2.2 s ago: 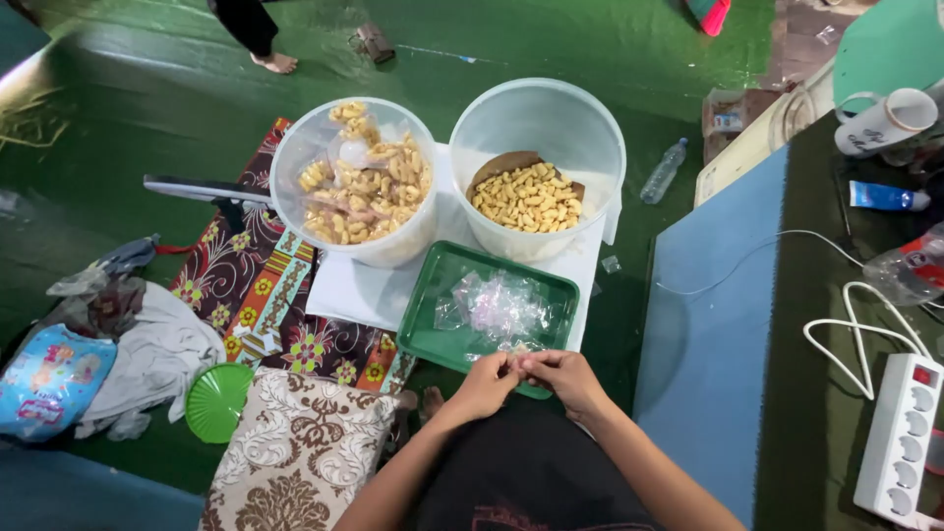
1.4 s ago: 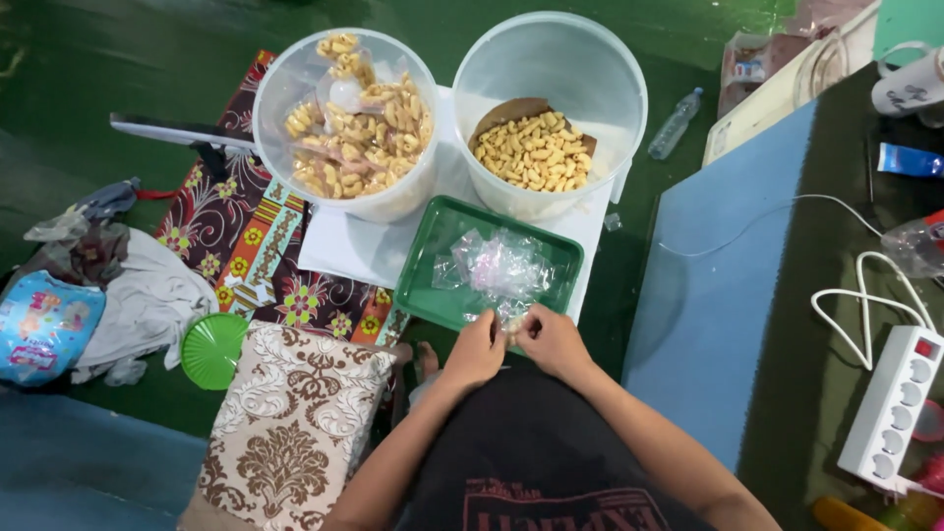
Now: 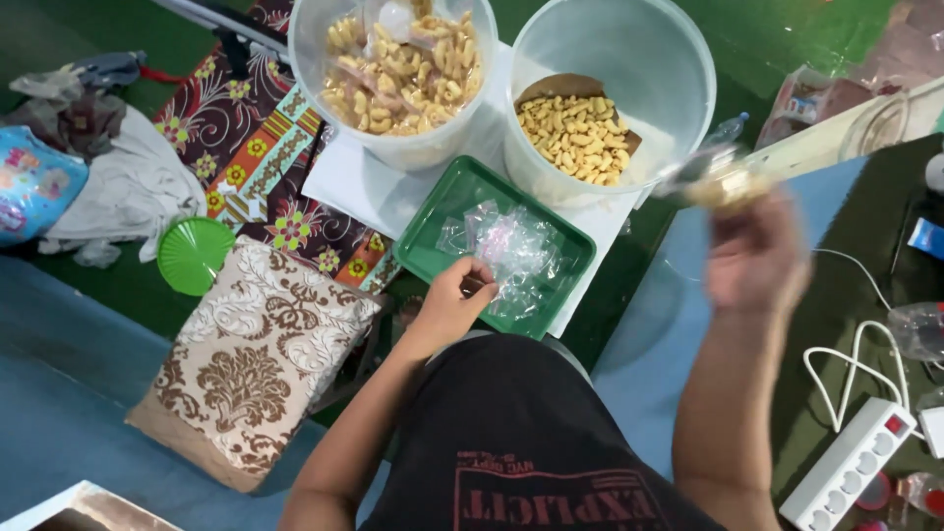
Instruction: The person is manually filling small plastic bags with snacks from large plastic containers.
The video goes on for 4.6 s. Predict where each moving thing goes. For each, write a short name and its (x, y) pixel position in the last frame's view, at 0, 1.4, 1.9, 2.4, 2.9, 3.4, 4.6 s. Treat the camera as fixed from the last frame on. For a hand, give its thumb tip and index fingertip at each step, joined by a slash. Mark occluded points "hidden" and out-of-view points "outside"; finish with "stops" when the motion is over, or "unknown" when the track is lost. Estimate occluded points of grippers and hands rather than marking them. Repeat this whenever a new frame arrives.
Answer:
small clear snack bag: (717, 180) (614, 149) (539, 263) hidden hidden hidden hidden
small clear snack bag: hidden hidden hidden hidden (421, 18) (508, 309) (549, 306)
left hand: (492, 291)/(489, 285) (463, 294)/(461, 291) (443, 250)/(438, 244) (407, 73)/(419, 45) (432, 69)/(436, 66) (507, 303)/(507, 304) (541, 317)/(532, 308)
right hand: (768, 202)/(762, 181) (665, 146)/(667, 140) (537, 282)/(545, 252) (528, 312)/(527, 291) (543, 331)/(545, 317) (515, 312)/(512, 302) (566, 329)/(572, 340)

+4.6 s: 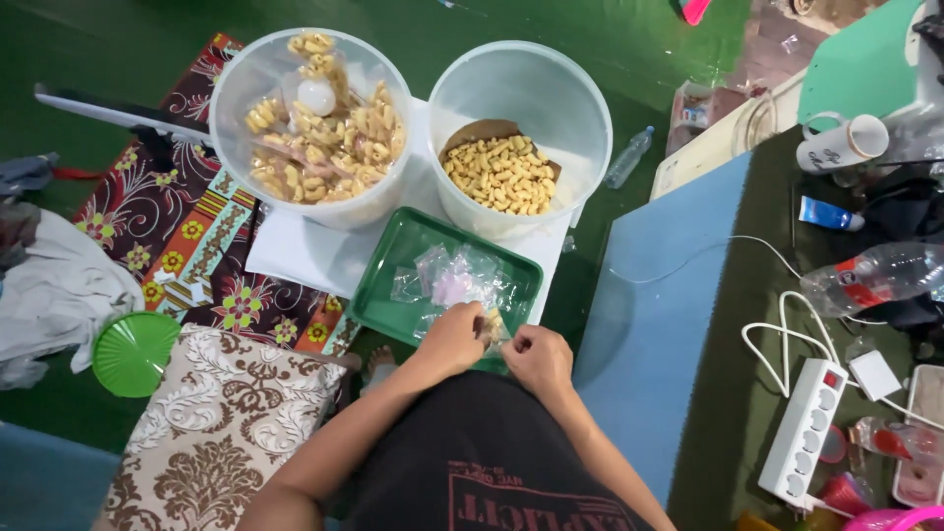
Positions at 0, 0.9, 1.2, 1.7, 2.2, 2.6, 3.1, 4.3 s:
small clear snack bag: (493, 327) (593, 184) (518, 152) (511, 158) (499, 270) hidden hidden hidden
small clear snack bag: hidden hidden hidden hidden hidden hidden (276, 122) (441, 330)
left hand: (487, 340)/(477, 333) (446, 313)/(443, 309) (426, 341)/(424, 336) (388, 346)/(387, 343) (347, 201)/(342, 195) (337, 171)/(329, 171) (290, 137)/(290, 134) (441, 349)/(442, 351)
right hand: (513, 346)/(521, 356) (616, 196)/(618, 171) (537, 140)/(537, 130) (528, 145)/(536, 141) (520, 272)/(514, 275) (495, 319)/(513, 302) (460, 343)/(462, 318) (448, 336)/(462, 315)

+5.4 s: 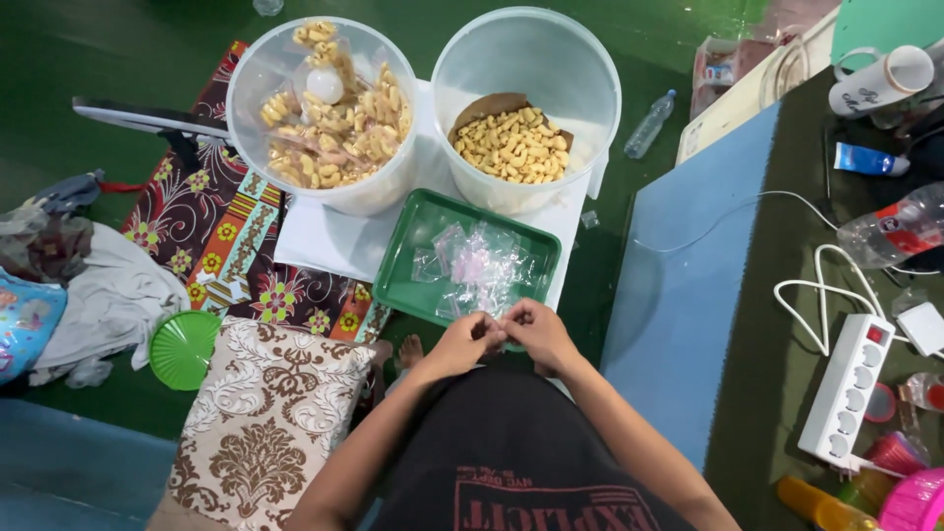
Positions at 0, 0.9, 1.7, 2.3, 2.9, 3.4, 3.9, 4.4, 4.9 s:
small clear snack bag: (497, 330) (497, 314) (526, 310) (633, 177) (555, 146) hidden hidden hidden hidden
left hand: (501, 338)/(498, 337) (488, 322)/(477, 322) (505, 323)/(502, 315) (477, 340)/(477, 329) (458, 321)/(459, 308) (378, 134)/(377, 100) (406, 154)/(404, 126) (479, 284)/(476, 285) (486, 306)/(483, 305)
right hand: (501, 326)/(502, 324) (507, 316)/(519, 286) (538, 310)/(527, 295) (669, 192)/(659, 176) (586, 133)/(588, 136) (538, 274)/(567, 237) (522, 305)/(534, 269) (516, 306)/(500, 275) (512, 316)/(508, 296)

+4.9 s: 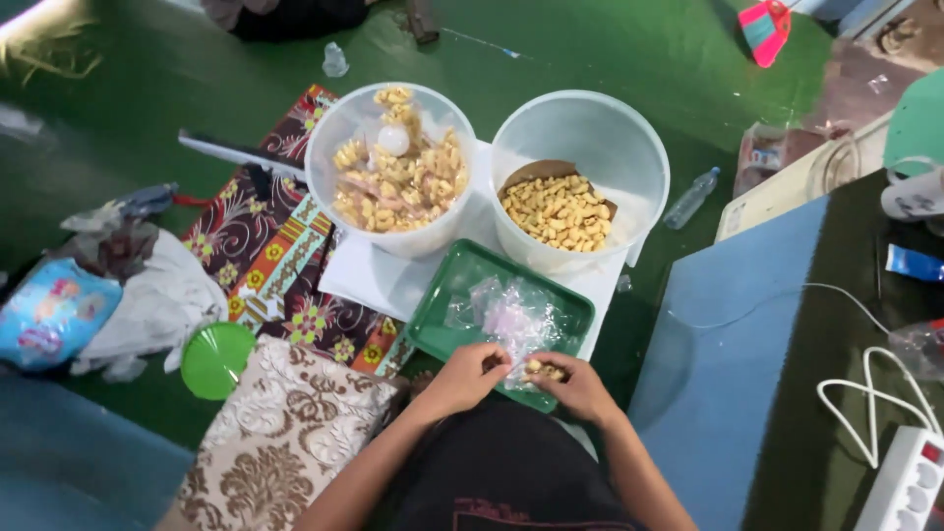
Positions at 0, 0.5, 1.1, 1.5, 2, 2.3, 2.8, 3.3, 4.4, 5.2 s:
small clear snack bag: (537, 370) (481, 351) (521, 362) (537, 383) (529, 361) (529, 336) (584, 203) (552, 219) hidden hidden
small clear snack bag: hidden hidden hidden hidden hidden hidden hidden hidden (358, 138) (488, 349)
left hand: (508, 372)/(505, 370) (485, 354)/(481, 358) (522, 372)/(516, 378) (531, 385)/(524, 376) (506, 360)/(501, 347) (484, 351)/(480, 338) (418, 361)/(415, 355) (385, 356)/(381, 352) (382, 172)/(379, 149) (482, 343)/(483, 330)
right hand: (531, 384)/(530, 362) (483, 352)/(490, 354) (523, 371)/(527, 370) (553, 395)/(562, 395) (545, 352)/(531, 343) (545, 335)/(547, 324) (603, 187)/(600, 180) (579, 225)/(574, 213) (588, 400)/(582, 394) (503, 336)/(495, 327)

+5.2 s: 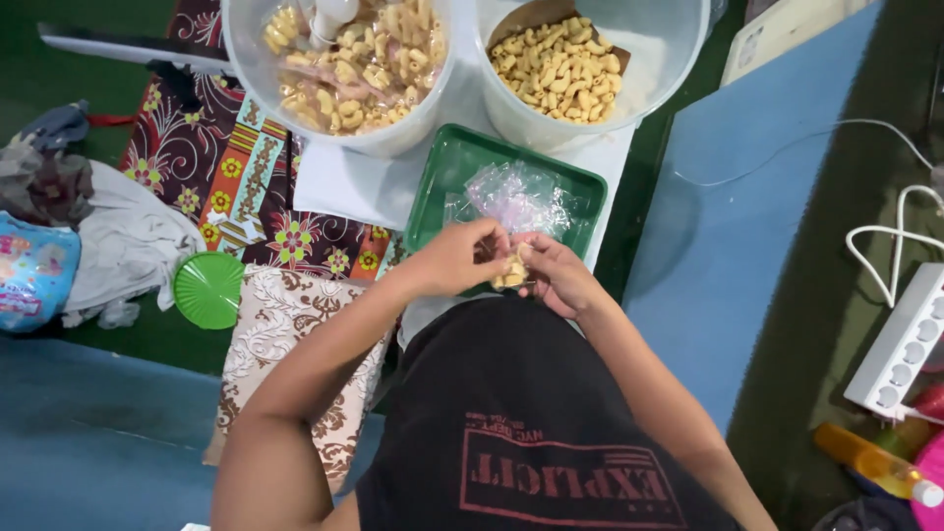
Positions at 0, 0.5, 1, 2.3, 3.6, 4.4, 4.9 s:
white light bulb with socket adapter: (335, 10) outside outside (672, 299) outside outside outside
small clear snack bag: (510, 270) (578, 286) (581, 297) (656, 322) outside (659, 272) (564, 270)
left hand: (504, 268)/(503, 252) (344, 36)/(328, 6) (347, 18)/outside (640, 311)/(679, 284) (587, 296)/(593, 259) (668, 285)/(667, 252) (564, 278)/(559, 251)
right hand: (524, 250)/(513, 240) (602, 274)/(591, 267) (608, 289)/(596, 282) (675, 280)/(655, 290) outside (670, 261)/(670, 257) (570, 276)/(571, 251)

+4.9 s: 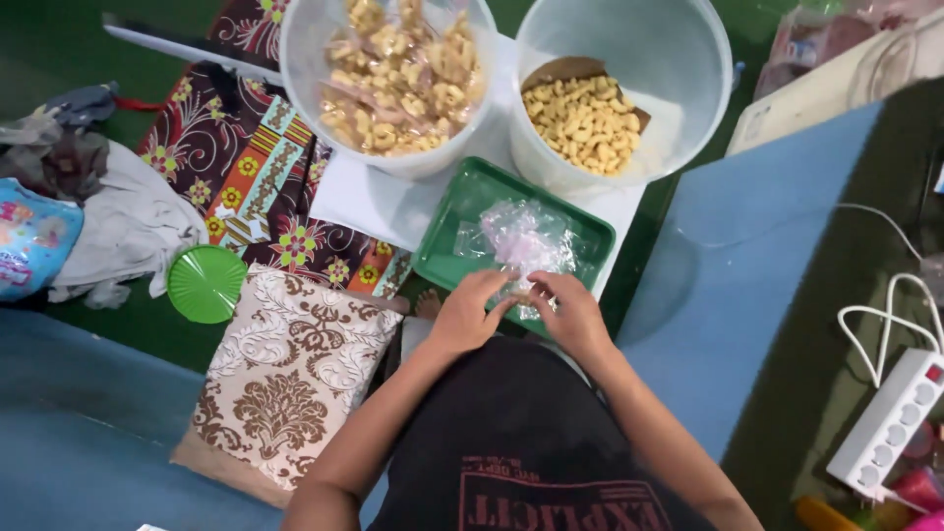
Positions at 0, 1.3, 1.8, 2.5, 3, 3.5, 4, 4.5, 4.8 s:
small clear snack bag: (521, 294) (551, 279) (542, 267) (700, 65) (609, 77) (629, 72) (596, 116) hidden hidden
left hand: (519, 302)/(515, 274) (540, 295)/(538, 279) (527, 281)/(525, 275) (495, 263)/(493, 258) (452, 287)/(449, 281) (455, 273)/(450, 271) (440, 270)/(436, 268) (437, 268)/(433, 264) (425, 255)/(417, 247)
right hand: (528, 300)/(530, 276) (558, 302)/(566, 307) (566, 271)/(573, 246) (735, 66)/(752, 32) (631, 54)/(631, 42) (638, 54)/(642, 47) (629, 110)/(656, 103) (505, 269)/(489, 229) (504, 264)/(490, 242)

